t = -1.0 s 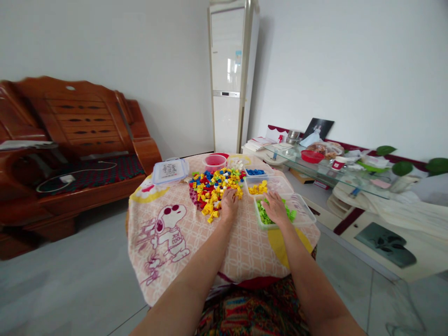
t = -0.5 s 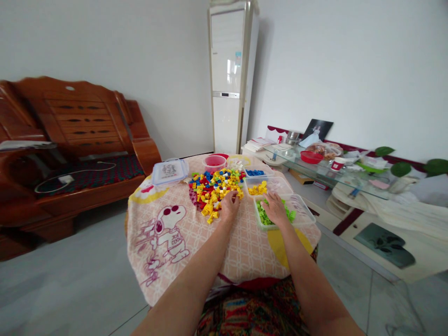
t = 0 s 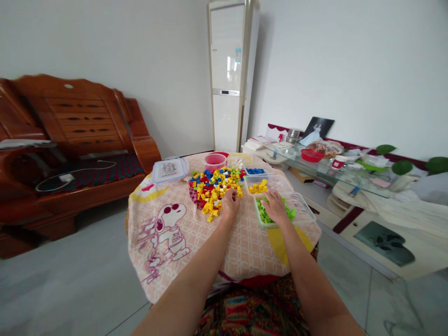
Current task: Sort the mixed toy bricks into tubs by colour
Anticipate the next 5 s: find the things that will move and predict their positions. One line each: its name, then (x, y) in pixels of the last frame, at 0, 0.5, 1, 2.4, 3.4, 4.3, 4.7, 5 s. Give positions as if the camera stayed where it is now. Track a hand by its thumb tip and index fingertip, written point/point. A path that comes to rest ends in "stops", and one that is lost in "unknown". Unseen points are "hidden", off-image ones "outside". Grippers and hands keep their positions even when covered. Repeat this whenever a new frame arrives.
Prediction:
left hand: (234, 199)/(237, 196) (233, 198)/(237, 193) (241, 197)/(246, 187) (248, 199)/(254, 190) (244, 204)/(247, 202) (248, 199)/(252, 197) (249, 196)/(254, 193) (250, 193)/(254, 189)

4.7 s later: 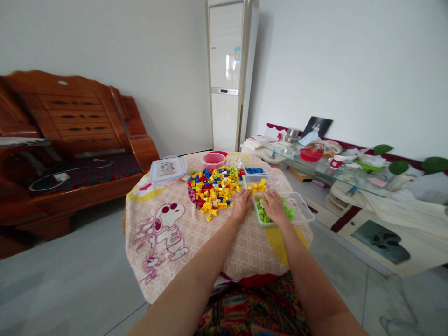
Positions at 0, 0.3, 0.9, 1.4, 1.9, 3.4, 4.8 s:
left hand: (248, 196)/(253, 192) (249, 193)/(253, 189) (239, 196)/(240, 187) (235, 197)/(240, 196) (234, 196)/(239, 195) (237, 198)/(238, 196) (243, 199)/(247, 188)

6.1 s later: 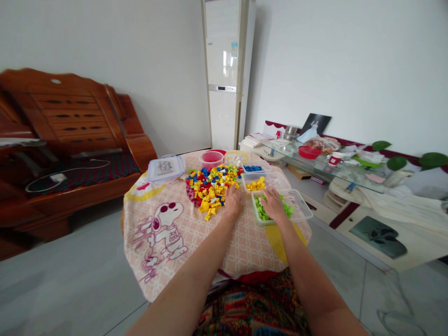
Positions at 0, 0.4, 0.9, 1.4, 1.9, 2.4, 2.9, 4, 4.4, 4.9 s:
small yellow toy brick: (237, 186) (254, 185) hidden hidden hidden hidden hidden hidden hidden hidden
left hand: (238, 196)/(242, 190) (250, 201)/(257, 191) (241, 195)/(243, 184) (241, 193)/(242, 187) (240, 195)/(242, 193) (241, 193)/(242, 190) (250, 195)/(252, 186) (232, 196)/(232, 194) (232, 196)/(232, 194) (239, 196)/(242, 185)

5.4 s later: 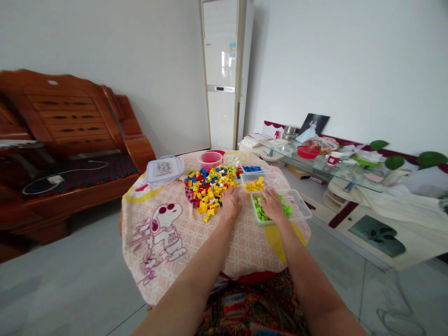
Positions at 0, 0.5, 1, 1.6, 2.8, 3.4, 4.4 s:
bunch of yellow toy bricks: (206, 210) (206, 210) (206, 210) (206, 210) (211, 200) (227, 188) hidden
left hand: (236, 197)/(240, 188) (232, 198)/(235, 199) (240, 198)/(245, 190) (248, 199)/(254, 191) (219, 206)/(212, 192) (229, 193)/(230, 185) (223, 196)/(224, 193)

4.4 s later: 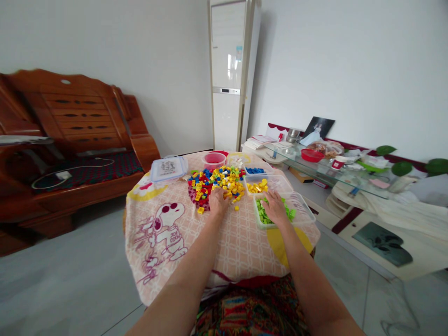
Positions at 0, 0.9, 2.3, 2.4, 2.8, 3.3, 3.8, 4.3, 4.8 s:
left hand: (226, 198)/(227, 194) (240, 195)/(244, 187) (246, 195)/(248, 191) (246, 196)/(250, 193) (246, 195)/(251, 189) (247, 196)/(251, 192) (236, 194)/(238, 186) (236, 193)/(237, 190) (248, 194)/(252, 188)

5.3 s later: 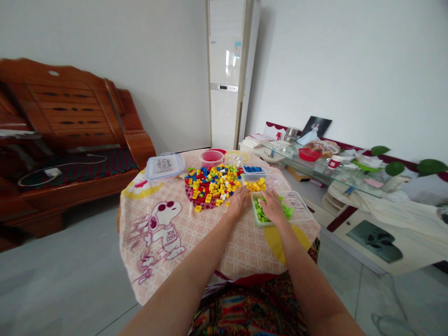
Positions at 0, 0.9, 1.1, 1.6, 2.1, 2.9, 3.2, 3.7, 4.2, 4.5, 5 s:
left hand: (245, 197)/(251, 190) (244, 198)/(252, 194) (245, 197)/(251, 194) (243, 198)/(251, 193) (241, 199)/(249, 192) (229, 196)/(230, 196) (230, 197)/(230, 197) (229, 198)/(230, 198) (241, 191)/(243, 188) (238, 193)/(243, 185) (236, 198)/(236, 196)
right hand: (260, 199)/(259, 190) (241, 182)/(237, 182) (242, 183)/(239, 181) (259, 184)/(256, 181) (260, 196)/(258, 193) stops

